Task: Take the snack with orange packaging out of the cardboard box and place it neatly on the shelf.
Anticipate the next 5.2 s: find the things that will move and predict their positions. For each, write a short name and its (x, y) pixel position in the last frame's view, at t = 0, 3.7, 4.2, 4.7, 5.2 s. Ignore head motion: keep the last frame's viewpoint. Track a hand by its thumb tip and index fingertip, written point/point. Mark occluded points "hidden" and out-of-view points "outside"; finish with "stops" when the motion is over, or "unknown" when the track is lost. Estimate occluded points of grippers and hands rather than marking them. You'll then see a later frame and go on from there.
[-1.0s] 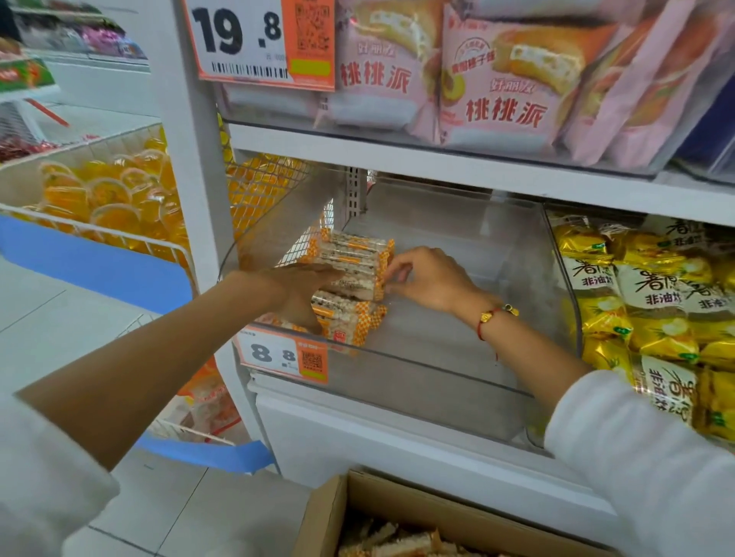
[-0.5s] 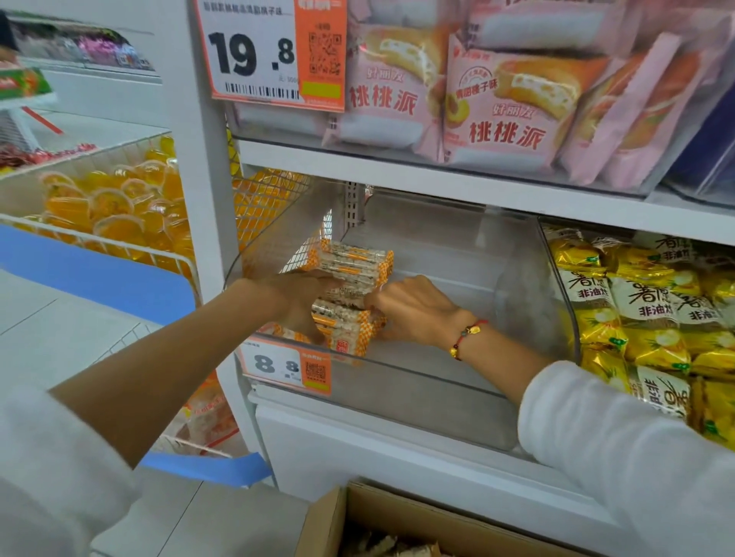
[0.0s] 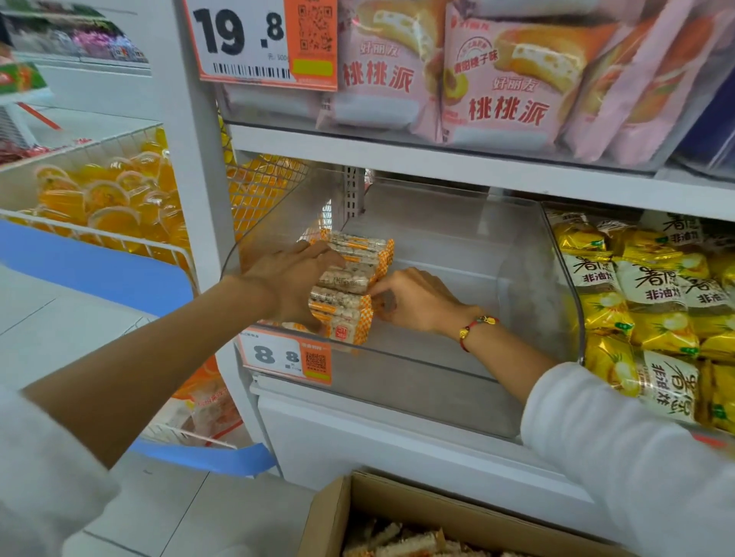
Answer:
orange-ended snack bar bunch: (341, 308) (335, 305) (347, 324) stops
left hand: (329, 328)/(346, 261) (316, 310)/(335, 280) (363, 299)/(358, 291) (463, 502)/(462, 484) outside
right hand: (372, 312)/(359, 304) (359, 319)/(351, 281) (390, 331)/(375, 325) (515, 528)/(498, 512) outside

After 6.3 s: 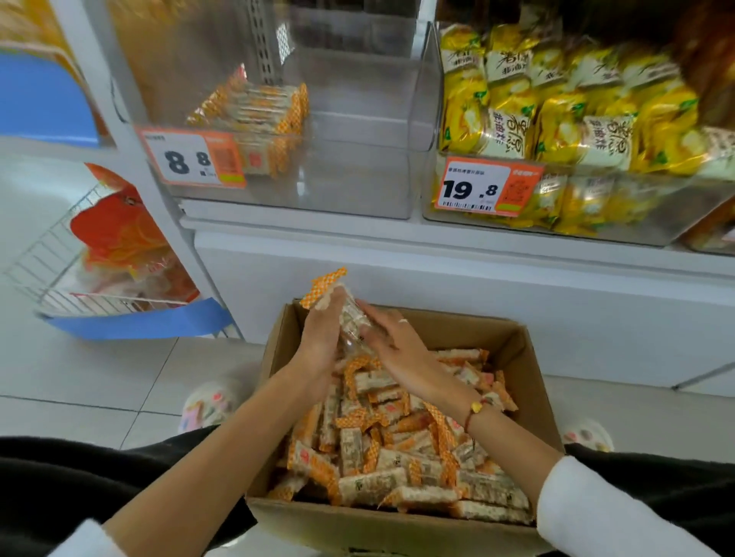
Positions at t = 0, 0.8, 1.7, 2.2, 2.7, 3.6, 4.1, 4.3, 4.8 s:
orange-ended snack bar bunch: (345, 310) (230, 100) (242, 131) hidden hidden hidden hidden hidden hidden
orange-ended snack bar: hidden hidden hidden hidden hidden (315, 116) (225, 123) (226, 135) (228, 138)
orange-ended snack bar: hidden hidden hidden hidden hidden (180, 94) (185, 103) (177, 106) (195, 101)
left hand: (343, 284)/(356, 287) (165, 161)/(153, 112) (312, 312)/(323, 292) (325, 406)/(319, 375) (344, 396)/(340, 369) (129, 57)/(102, 26) (120, 58)/(90, 30) (112, 61)/(84, 38) (137, 61)/(112, 40)
right hand: (359, 319)/(352, 292) (239, 96)/(218, 63) (392, 320)/(380, 322) (382, 401)/(374, 361) (388, 392)/(375, 371) (304, 108)/(302, 87) (230, 129)/(227, 116) (228, 135)/(226, 121) (244, 140)/(239, 135)

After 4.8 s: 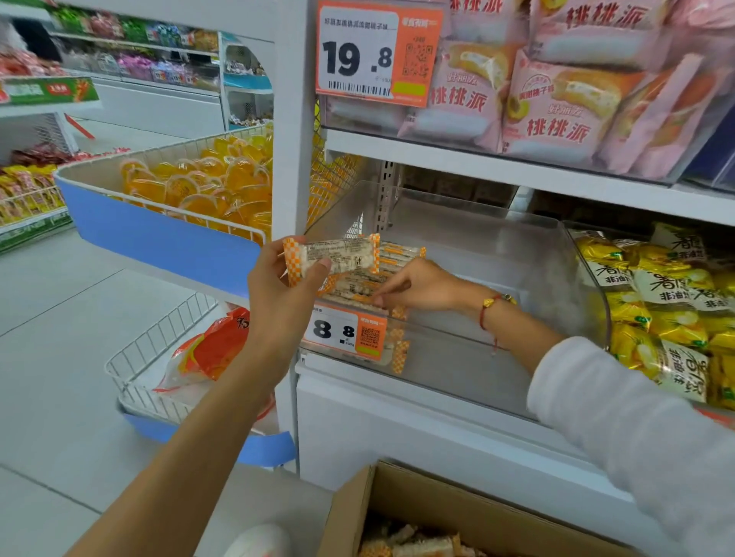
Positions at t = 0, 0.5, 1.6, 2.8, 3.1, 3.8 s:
orange-ended snack bar: (333, 256) (402, 265) (448, 266) stops
left hand: (326, 255)/(310, 236) (392, 277)/(376, 253) (354, 296)/(352, 301) (434, 452)/(437, 431) outside outside
right hand: (377, 305)/(371, 297) (420, 274)/(410, 252) (400, 297)/(407, 322) (510, 529)/(488, 512) outside outside

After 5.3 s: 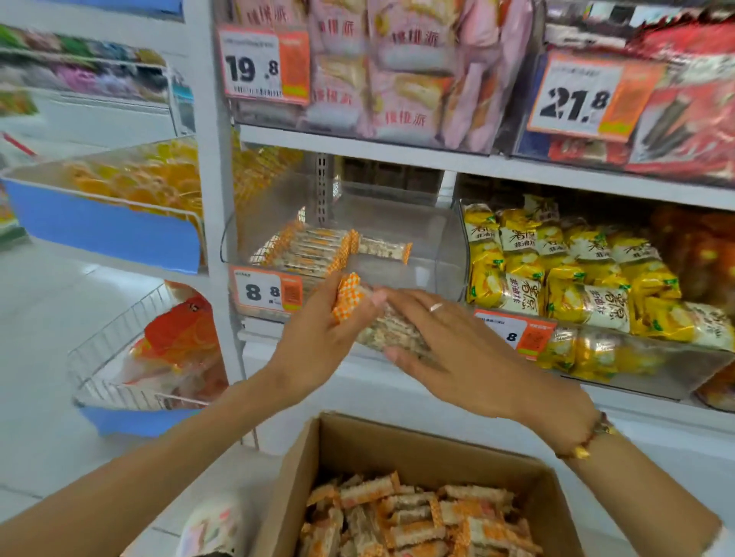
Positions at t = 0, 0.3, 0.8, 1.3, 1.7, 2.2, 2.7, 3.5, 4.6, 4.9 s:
orange-ended snack bar bunch: (385, 324) (383, 250) (376, 253) (372, 255) (369, 253) (374, 258) stops
orange-ended snack bar bunch: hidden hidden hidden hidden hidden hidden hidden hidden (392, 473) (385, 490)
left hand: (389, 291)/(378, 290) (309, 251)/(307, 239) (305, 268)/(301, 278) (305, 269)/(303, 278) (305, 268)/(303, 278) (305, 268)/(304, 279) (316, 271)/(319, 267) (374, 492)/(375, 464) (394, 479)/(392, 477) (388, 486)/(383, 482)
right hand: (382, 345)/(372, 287) (375, 260)/(371, 217) (368, 260)/(367, 236) (369, 262)/(365, 231) (364, 249)/(361, 238) (370, 256)/(361, 241) (372, 249)/(359, 237) (463, 531)/(467, 477) (468, 525)/(470, 512) (472, 538)/(477, 516)

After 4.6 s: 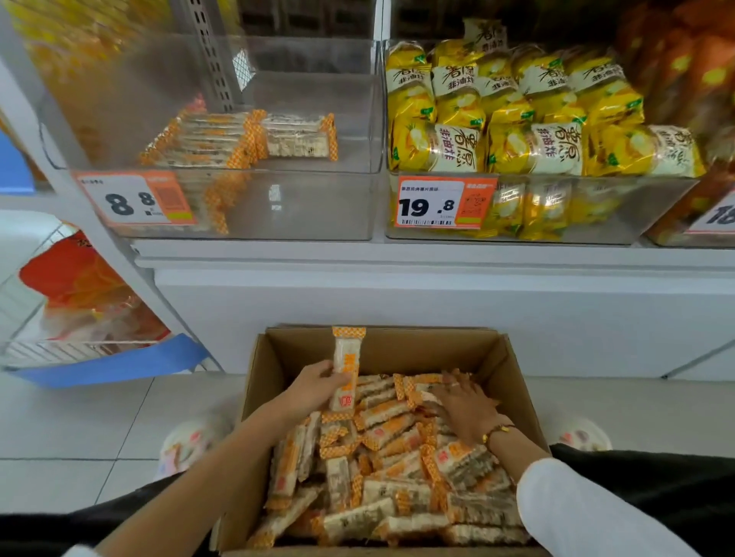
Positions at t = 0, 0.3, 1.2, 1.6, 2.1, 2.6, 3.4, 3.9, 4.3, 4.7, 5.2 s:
orange-ended snack bar bunch: (346, 370) (341, 387) (278, 191) (246, 107) (284, 153) (287, 154) (280, 155) (288, 154) stops
left hand: (348, 374)/(349, 373) (345, 381)/(342, 378) (240, 140)/(287, 144) (170, 88)/(208, 90) (170, 163)/(176, 163) (171, 157)/(177, 172) (171, 159)/(178, 173) (245, 196)/(251, 179) (332, 365)/(337, 355) (303, 450)/(330, 413) (297, 444)/(325, 429)
right hand: (428, 398)/(431, 385) (434, 406)/(439, 387) (257, 168)/(270, 134) (216, 81)/(232, 82) (266, 164)/(275, 134) (262, 164)/(272, 128) (283, 165)/(265, 136) (292, 165)/(283, 154) (435, 411)/(422, 397) (449, 451)/(441, 424) (445, 466)/(438, 419)

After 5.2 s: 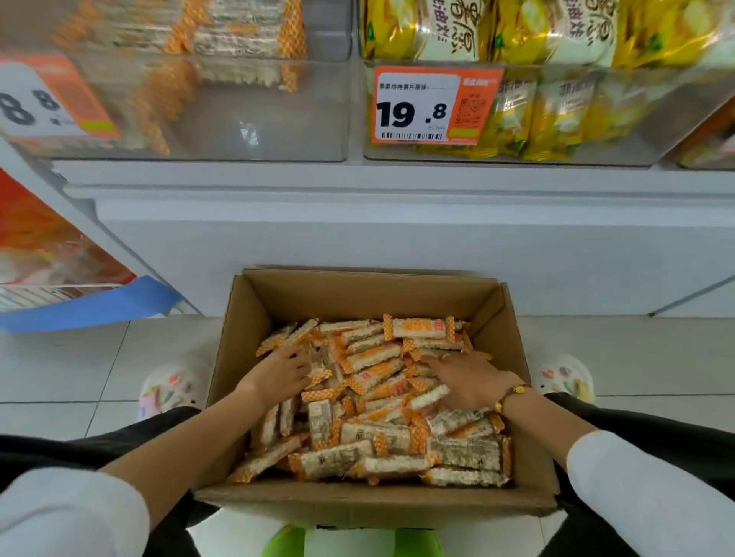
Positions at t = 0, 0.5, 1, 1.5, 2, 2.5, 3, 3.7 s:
orange-ended snack bar bunch: hidden hidden (312, 301) (255, 225) outside (231, 30) (231, 62) (230, 59)
orange-ended snack bar bunch: hidden (422, 377) (381, 309) (299, 224) outside (254, 63) (250, 103) (252, 101)
left hand: (279, 385)/(309, 370) (281, 378)/(304, 370) (320, 300)/(313, 319) (270, 227)/(266, 218) outside (35, 48)/(79, 39) (84, 76)/(88, 67) (80, 69)/(82, 74)
right hand: (428, 404)/(423, 359) (421, 380)/(414, 348) (367, 289)/(359, 300) (288, 205)/(273, 198) outside (244, 84)/outside (248, 115)/(228, 49) (255, 111)/(238, 42)

